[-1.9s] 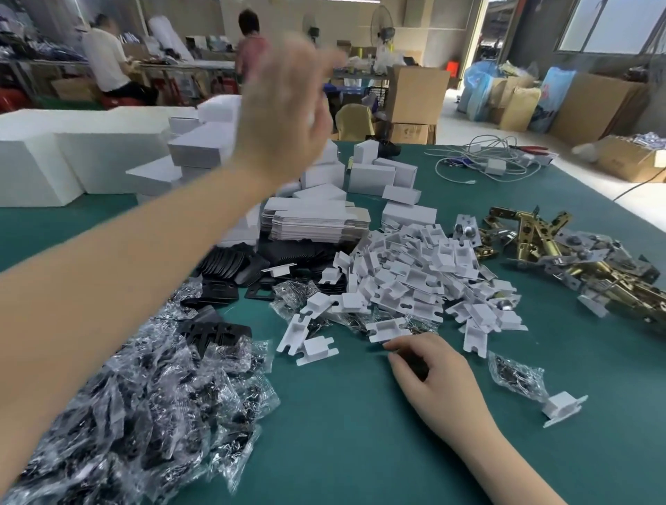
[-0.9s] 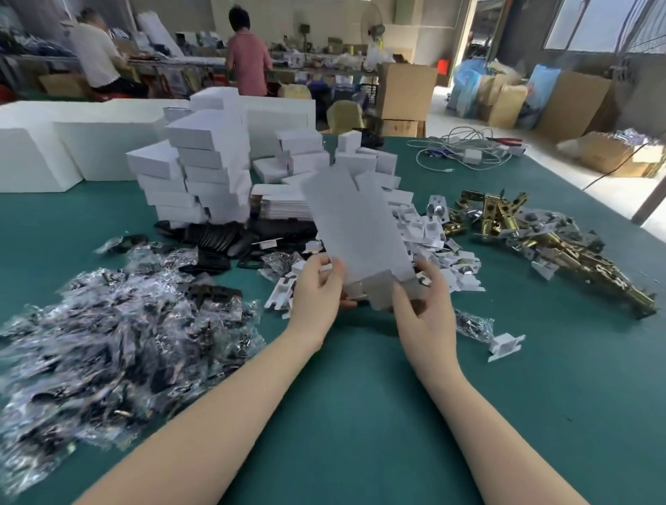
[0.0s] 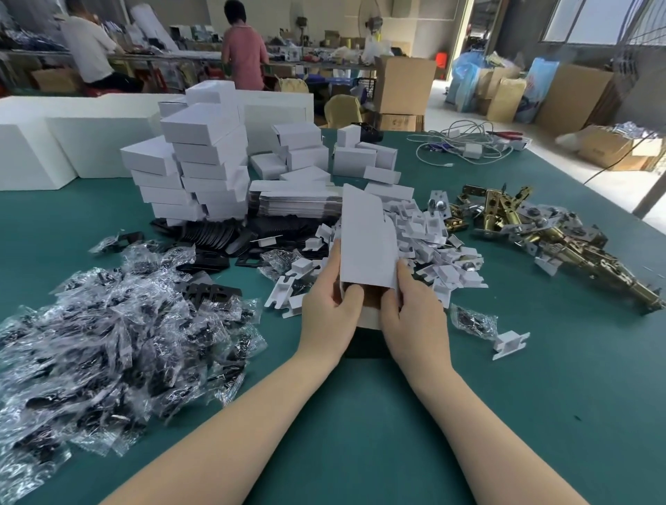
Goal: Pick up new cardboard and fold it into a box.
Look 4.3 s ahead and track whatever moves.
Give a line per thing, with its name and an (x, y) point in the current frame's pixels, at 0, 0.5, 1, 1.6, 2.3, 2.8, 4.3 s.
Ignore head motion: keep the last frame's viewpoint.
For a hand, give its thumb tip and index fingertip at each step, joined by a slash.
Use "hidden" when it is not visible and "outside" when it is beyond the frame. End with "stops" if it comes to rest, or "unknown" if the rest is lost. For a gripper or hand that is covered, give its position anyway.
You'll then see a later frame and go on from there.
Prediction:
white cardboard box: (367, 246) (383, 255) (360, 261) (380, 285) (370, 282) (362, 261) (379, 279)
left hand: (352, 285)/(342, 233) (399, 303)/(359, 238) (338, 263)/(322, 242) (369, 284)/(364, 266) (357, 265)/(351, 273) (328, 259)/(333, 243) (363, 284)/(362, 267)
right hand: (388, 290)/(394, 255) (412, 282)/(393, 261) (376, 286)/(365, 276) (412, 261)/(409, 296) (397, 270)/(400, 300) (398, 266)/(400, 254) (398, 287)/(398, 270)

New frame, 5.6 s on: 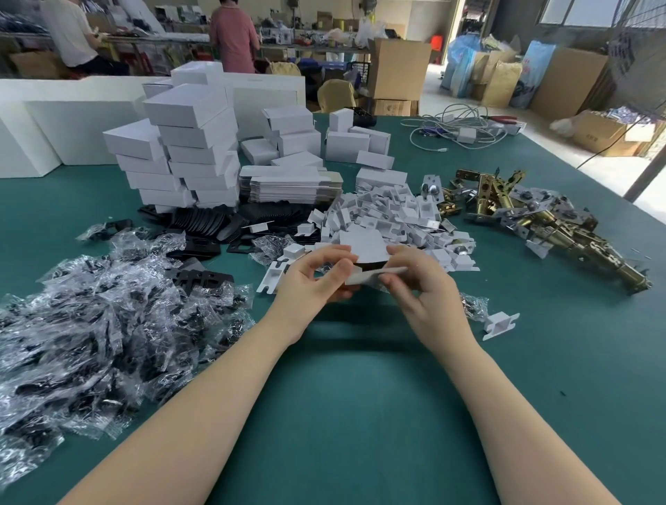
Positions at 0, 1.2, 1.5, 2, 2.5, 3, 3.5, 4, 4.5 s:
white cardboard box: (365, 256) (371, 266) (359, 274) (362, 276) (361, 276) (357, 270) (351, 263) (352, 266) (354, 268)
left hand: (358, 256)/(360, 261) (372, 308)/(374, 233) (370, 307)/(353, 242) (371, 305)/(355, 243) (368, 307)/(355, 243) (362, 305)/(347, 237) (369, 289)/(334, 230) (373, 293)/(341, 232) (380, 297)/(348, 236)
right hand: (380, 272)/(380, 267) (407, 255)/(417, 236) (394, 253)/(397, 239) (402, 253)/(400, 237) (396, 253)/(400, 235) (374, 270)/(384, 230) (374, 272)/(382, 234) (387, 265)/(385, 236) (391, 269)/(389, 245)

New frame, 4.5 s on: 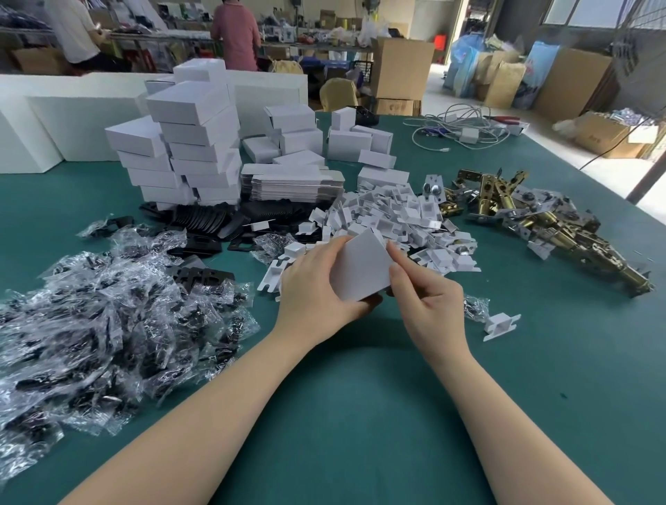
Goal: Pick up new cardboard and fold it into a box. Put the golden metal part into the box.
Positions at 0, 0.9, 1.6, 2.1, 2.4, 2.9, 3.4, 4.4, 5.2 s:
white cardboard box: (355, 268) (370, 248) (381, 270) (377, 262) stops
golden metal latch: hidden hidden hidden hidden hidden hidden (454, 235) (462, 241) (456, 222)
left hand: (381, 296)/(349, 235) (367, 288)/(339, 209) (371, 277)/(370, 258) (373, 281)/(364, 263) (372, 279)/(362, 264) (371, 278)/(362, 259) stops
right hand: (392, 268)/(389, 245) (384, 290)/(413, 236) (438, 221)/(435, 213) (446, 191)/(453, 211) (443, 197)/(453, 210) (454, 191)/(463, 194) (454, 240)/(459, 252) (474, 247)/(469, 233) (472, 211)/(478, 216)

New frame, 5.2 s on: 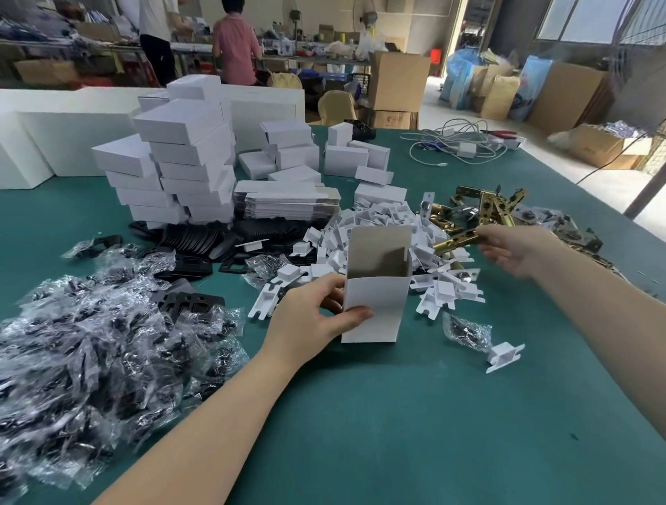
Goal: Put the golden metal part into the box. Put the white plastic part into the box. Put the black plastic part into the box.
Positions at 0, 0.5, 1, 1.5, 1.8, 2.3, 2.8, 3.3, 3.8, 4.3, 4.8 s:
white cardboard box: (376, 293) (374, 292) (371, 296) (372, 295) (372, 293) (373, 294) (373, 295) (370, 291) (364, 292) (366, 285) (364, 286)
golden metal latch: (456, 243) (441, 165) (371, 236) (378, 263) hidden hidden hidden hidden hidden hidden hidden
white plastic part: (430, 303) (430, 303) (430, 303) (430, 303) (430, 303) (430, 303) (425, 311) (443, 216) hidden hidden hidden
left hand: (369, 310)/(363, 288) (363, 308)/(361, 287) (362, 309)/(356, 283) (362, 309)/(357, 283) (363, 308)/(360, 280) (363, 309)/(356, 282) (363, 310)/(358, 281) (361, 306)/(353, 281) (361, 307)/(351, 285) (349, 290)/(344, 273) (216, 258)/(212, 240)
right hand: (473, 233)/(478, 237) (464, 137)/(477, 108) (390, 207)/(409, 194) (377, 259)/(378, 249) (387, 225)/(387, 212) (423, 303)/(433, 285) (417, 308)/(428, 294) (454, 208)/(450, 199) (386, 251)/(383, 238) (364, 296)/(374, 280) (363, 297)/(371, 277)

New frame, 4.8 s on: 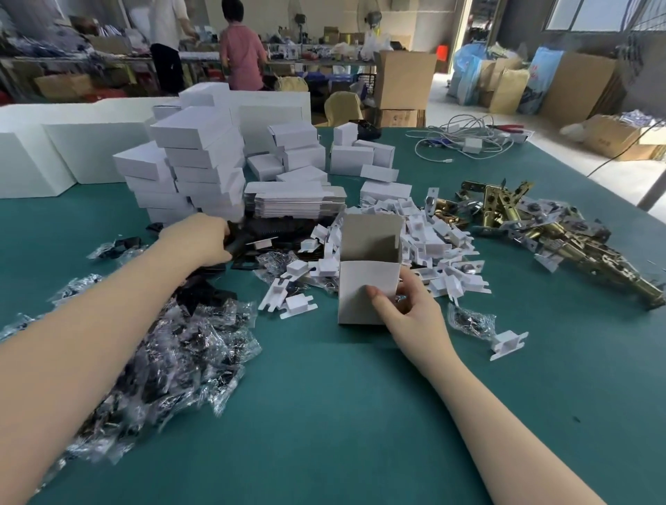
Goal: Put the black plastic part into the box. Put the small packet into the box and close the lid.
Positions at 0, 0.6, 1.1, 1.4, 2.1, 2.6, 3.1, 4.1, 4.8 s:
black plastic plate: (245, 264) (246, 251) (248, 241) (252, 212) (345, 206) (371, 236) hidden hidden hidden
left hand: (228, 255)/(224, 239) (261, 269)/(252, 247) (246, 233)/(239, 238) (238, 205)/(245, 202) (349, 195)/(355, 172) (368, 223)/(386, 213) (375, 236)/(393, 247) (359, 245)/(385, 248) (363, 238)/(388, 242)
right hand: (368, 288)/(375, 268) (368, 287)/(376, 268) (368, 287)/(376, 269) (370, 286)/(376, 269) (369, 286)/(374, 270) (380, 282)/(381, 263) stops

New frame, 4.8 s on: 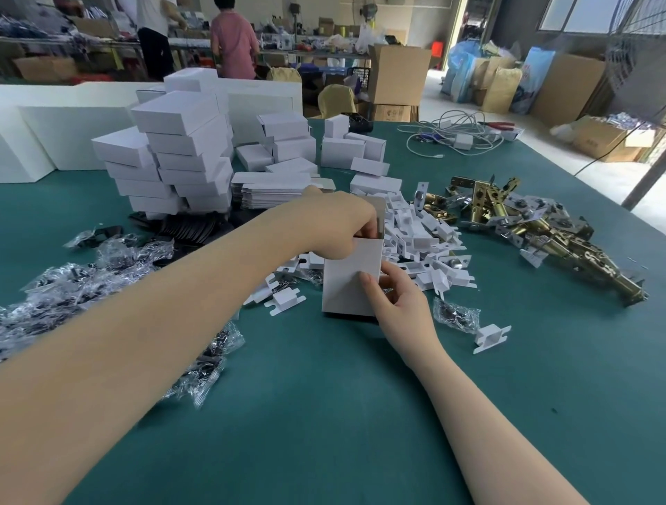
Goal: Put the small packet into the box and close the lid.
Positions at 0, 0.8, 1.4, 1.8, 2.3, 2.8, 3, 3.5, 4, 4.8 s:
small clear packet of screws: hidden hidden hidden hidden (222, 280) (234, 224) (257, 217) (363, 238) hidden hidden
left hand: (349, 229)/(375, 235) (348, 235)/(372, 244) (284, 215)/(263, 217) (225, 304)/(237, 287) (225, 288)/(218, 277) (228, 224)/(238, 212) (249, 214)/(260, 197) (352, 216)/(374, 222) (343, 223)/(376, 235) (335, 256)/(333, 227)
right hand: (364, 273)/(363, 261) (363, 275)/(364, 262) (353, 290)/(362, 265) (354, 286)/(367, 261) (361, 287)/(360, 258) (358, 285)/(360, 256) (358, 284)/(358, 256) (358, 284)/(360, 255) (358, 285)/(365, 252) (374, 262)/(374, 231)

